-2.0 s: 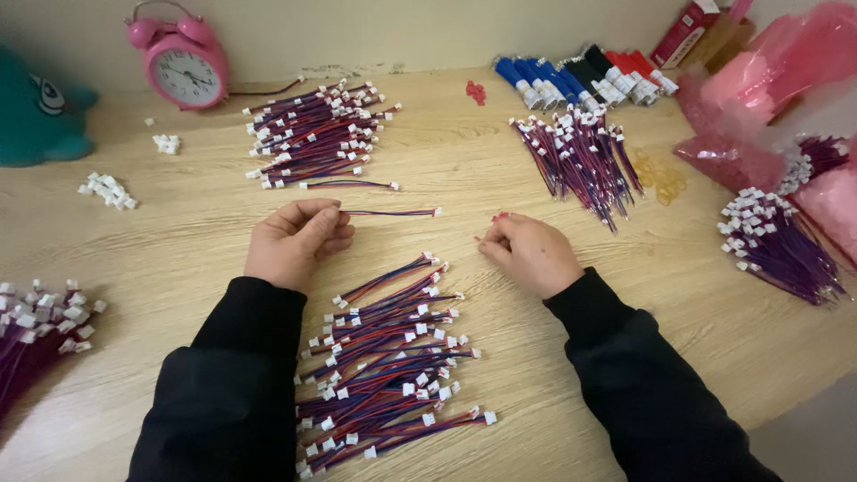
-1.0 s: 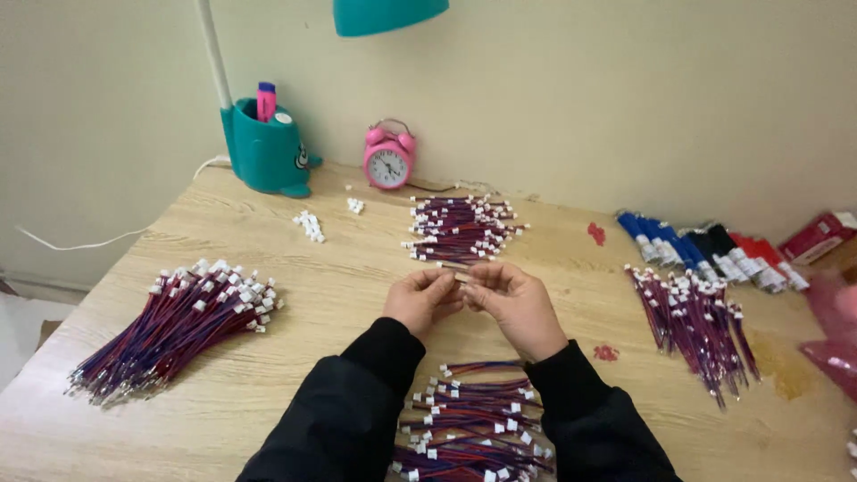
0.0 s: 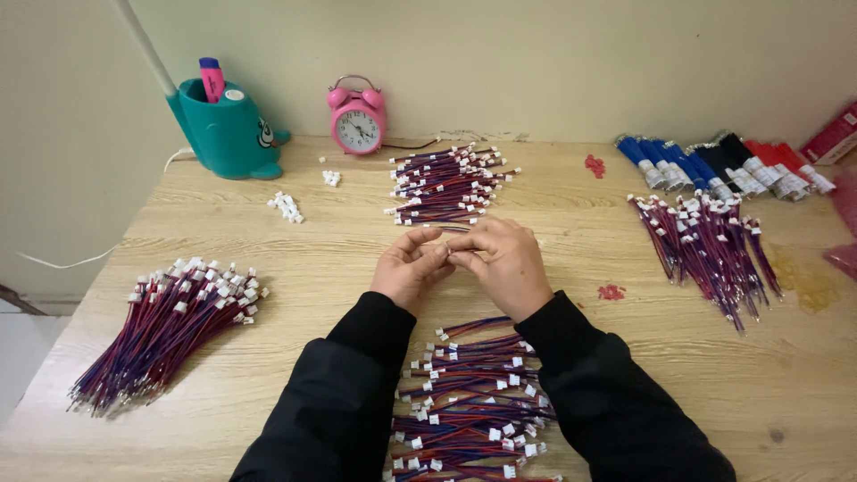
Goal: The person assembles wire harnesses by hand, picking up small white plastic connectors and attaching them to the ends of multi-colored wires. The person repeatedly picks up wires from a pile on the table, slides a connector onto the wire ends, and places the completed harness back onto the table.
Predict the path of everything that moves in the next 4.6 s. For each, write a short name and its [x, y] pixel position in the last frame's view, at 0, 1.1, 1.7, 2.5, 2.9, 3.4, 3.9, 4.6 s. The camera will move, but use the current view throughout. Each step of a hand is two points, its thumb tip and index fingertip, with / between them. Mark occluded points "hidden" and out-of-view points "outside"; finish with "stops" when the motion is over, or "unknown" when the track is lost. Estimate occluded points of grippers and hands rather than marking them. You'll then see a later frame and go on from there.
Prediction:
red and blue wire harness: [453, 236] [450, 233] [468, 322] stops
red and blue wire harness: [439, 222] [439, 222] [439, 222] [461, 249] [477, 244] stops
left hand: [444, 249]/[437, 232] [446, 248]/[438, 229] [418, 235]/[406, 217] [438, 244]/[438, 236] [431, 243]/[429, 232] stops
right hand: [449, 254]/[445, 248] [456, 257]/[450, 248] [468, 250]/[469, 241] [493, 256]/[499, 253] [602, 295]/[605, 287] [576, 307]/[581, 305] [594, 291]/[594, 291] [571, 305]/[577, 303]

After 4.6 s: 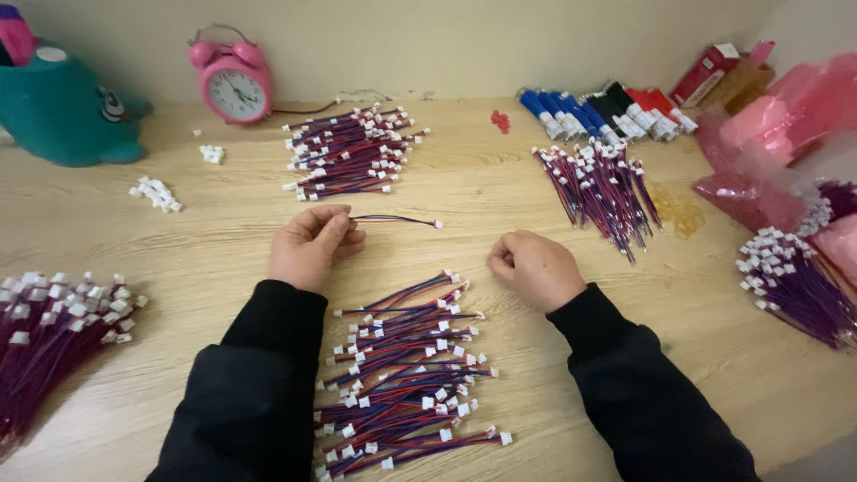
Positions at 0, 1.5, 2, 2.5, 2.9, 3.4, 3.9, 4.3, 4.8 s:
red and blue wire harness: [391, 217] [348, 216] [351, 219] [351, 220] [351, 220] [352, 222] [362, 224] [362, 281] [380, 303]
left hand: [343, 216]/[345, 209] [349, 216]/[340, 196] [352, 220]/[342, 195] [349, 218]/[336, 195] [348, 218]/[334, 193] [348, 220]/[337, 195] [358, 221]/[349, 193] [330, 207]/[326, 191] [334, 219]/[314, 193]
right hand: [492, 261]/[497, 258] [353, 216]/[342, 209] [353, 225]/[342, 214] [350, 226]/[343, 217] [349, 224]/[346, 213] [348, 225]/[345, 218] [360, 228]/[348, 215] [362, 279]/[352, 270] [376, 210]/[371, 198]

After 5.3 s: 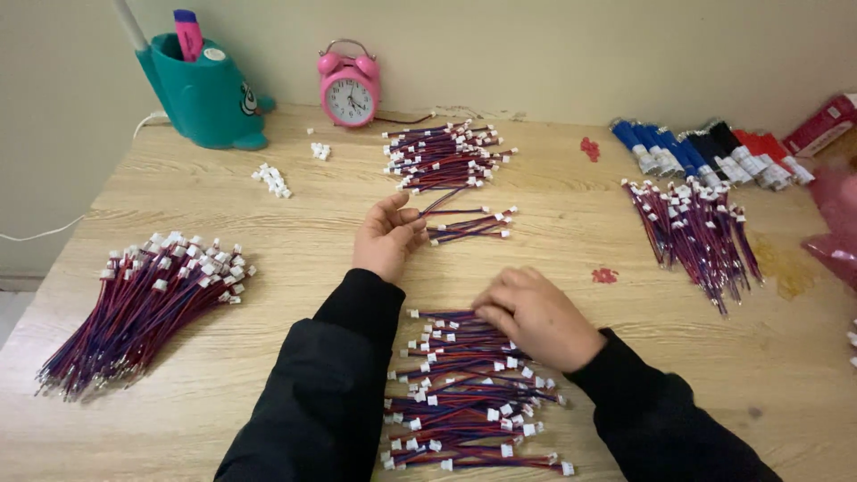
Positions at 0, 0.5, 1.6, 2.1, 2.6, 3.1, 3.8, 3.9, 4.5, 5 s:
red and blue wire harness: [469, 228] [448, 232] [483, 235] [479, 238] [479, 239] [475, 230] [454, 228] [450, 227] [449, 224] [452, 230]
left hand: [417, 226]/[406, 197] [418, 229]/[416, 200] [435, 230]/[438, 224] [440, 236]/[441, 222] [437, 236]/[440, 221] [436, 233]/[438, 221] [435, 223]/[435, 217] [437, 225]/[435, 218] [438, 223]/[431, 205] [448, 229]/[440, 208]
right hand: [476, 313]/[477, 310] [468, 232]/[469, 222] [602, 283]/[601, 279] [604, 279]/[601, 272] [600, 278]/[595, 270] [572, 279]/[577, 276] [474, 237]/[471, 220] [463, 239]/[462, 218] [458, 229]/[457, 221] [456, 237]/[461, 226]

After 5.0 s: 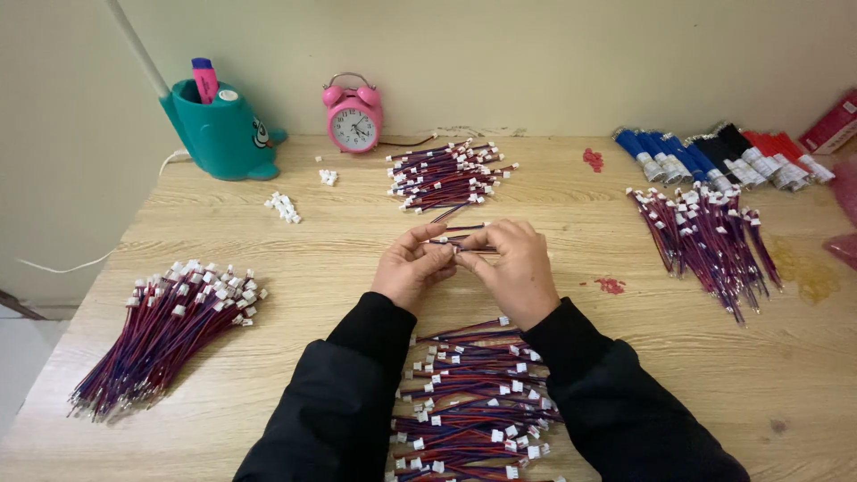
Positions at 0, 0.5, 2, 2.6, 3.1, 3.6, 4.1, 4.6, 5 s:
red and blue wire harness: [457, 249] [452, 251] [452, 296] [471, 332] stops
red and blue wire harness: [476, 248] [476, 248] [476, 248] [463, 244] [463, 240] [492, 242] [493, 250] [478, 246] [461, 243]
left hand: [452, 248]/[443, 228] [450, 250]/[441, 227] [413, 231]/[410, 215] [423, 239]/[419, 222] [436, 235]/[433, 225] [453, 256]/[452, 242] [454, 259]/[454, 246] [449, 251]/[450, 241] [448, 248]/[449, 237]
right hand: [457, 256]/[461, 246] [453, 258]/[448, 253] [451, 293]/[443, 285] [491, 244]/[491, 239] [483, 238]/[485, 235] [618, 285]/[603, 282] [587, 283]/[590, 279] [510, 249]/[515, 248] [474, 246]/[478, 245]

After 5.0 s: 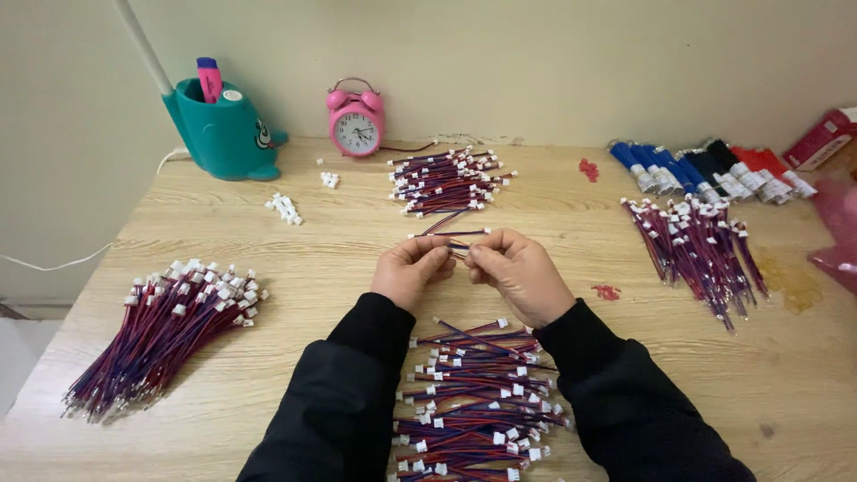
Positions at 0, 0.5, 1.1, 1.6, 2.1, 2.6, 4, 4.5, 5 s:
red and blue wire harness: [458, 246] [457, 250] [461, 254] [456, 255] [456, 258] [455, 257] [468, 327] stops
red and blue wire harness: [459, 258] [459, 258] [459, 258] [459, 258] [459, 258] [459, 258] [459, 258] [449, 246] [474, 248]
left hand: [445, 251]/[446, 240] [442, 251]/[444, 239] [450, 250]/[446, 238] [452, 255]/[445, 236] [454, 257]/[449, 241] [449, 254]/[444, 234] [412, 234]/[406, 219] [408, 235]/[399, 218] [439, 246]/[442, 239]
right hand: [472, 249]/[476, 248] [467, 265]/[468, 242] [462, 260]/[463, 251] [454, 261]/[458, 249] [457, 261]/[457, 256] [456, 256]/[457, 249] [471, 273]/[467, 272] [472, 248]/[479, 247] [516, 250]/[519, 246]

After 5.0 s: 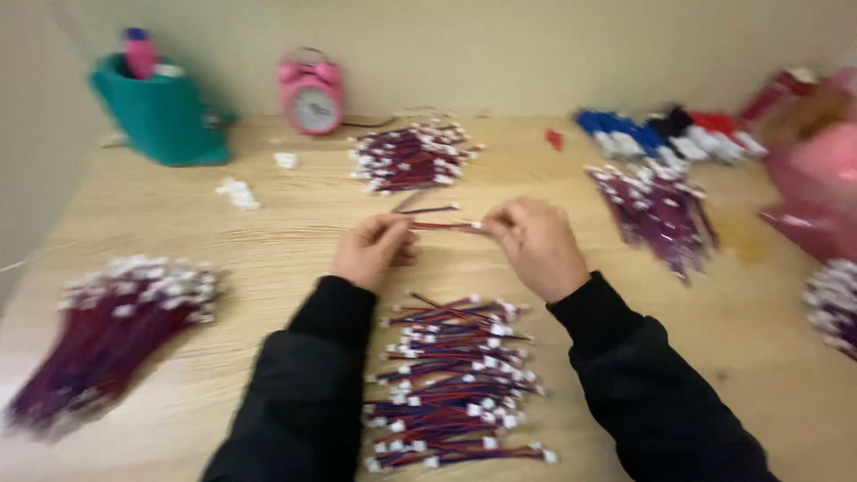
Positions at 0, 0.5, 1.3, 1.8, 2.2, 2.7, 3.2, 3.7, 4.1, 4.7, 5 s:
left hand: [406, 226]/[410, 219] [412, 236]/[413, 223] [412, 234]/[412, 224] [410, 232]/[413, 222] [412, 232]/[413, 222] [415, 229]/[416, 218] [418, 232]/[412, 216] [429, 238]/[419, 217] stops
right hand: [484, 225]/[487, 221] [569, 260]/[565, 255] [542, 240]/[542, 237] [447, 224]/[445, 222] [447, 225]/[443, 222] [443, 235]/[440, 224] [436, 245]/[437, 227] [437, 240]/[431, 234] [433, 246]/[434, 236] [438, 239]/[428, 230] [441, 244]/[431, 234]

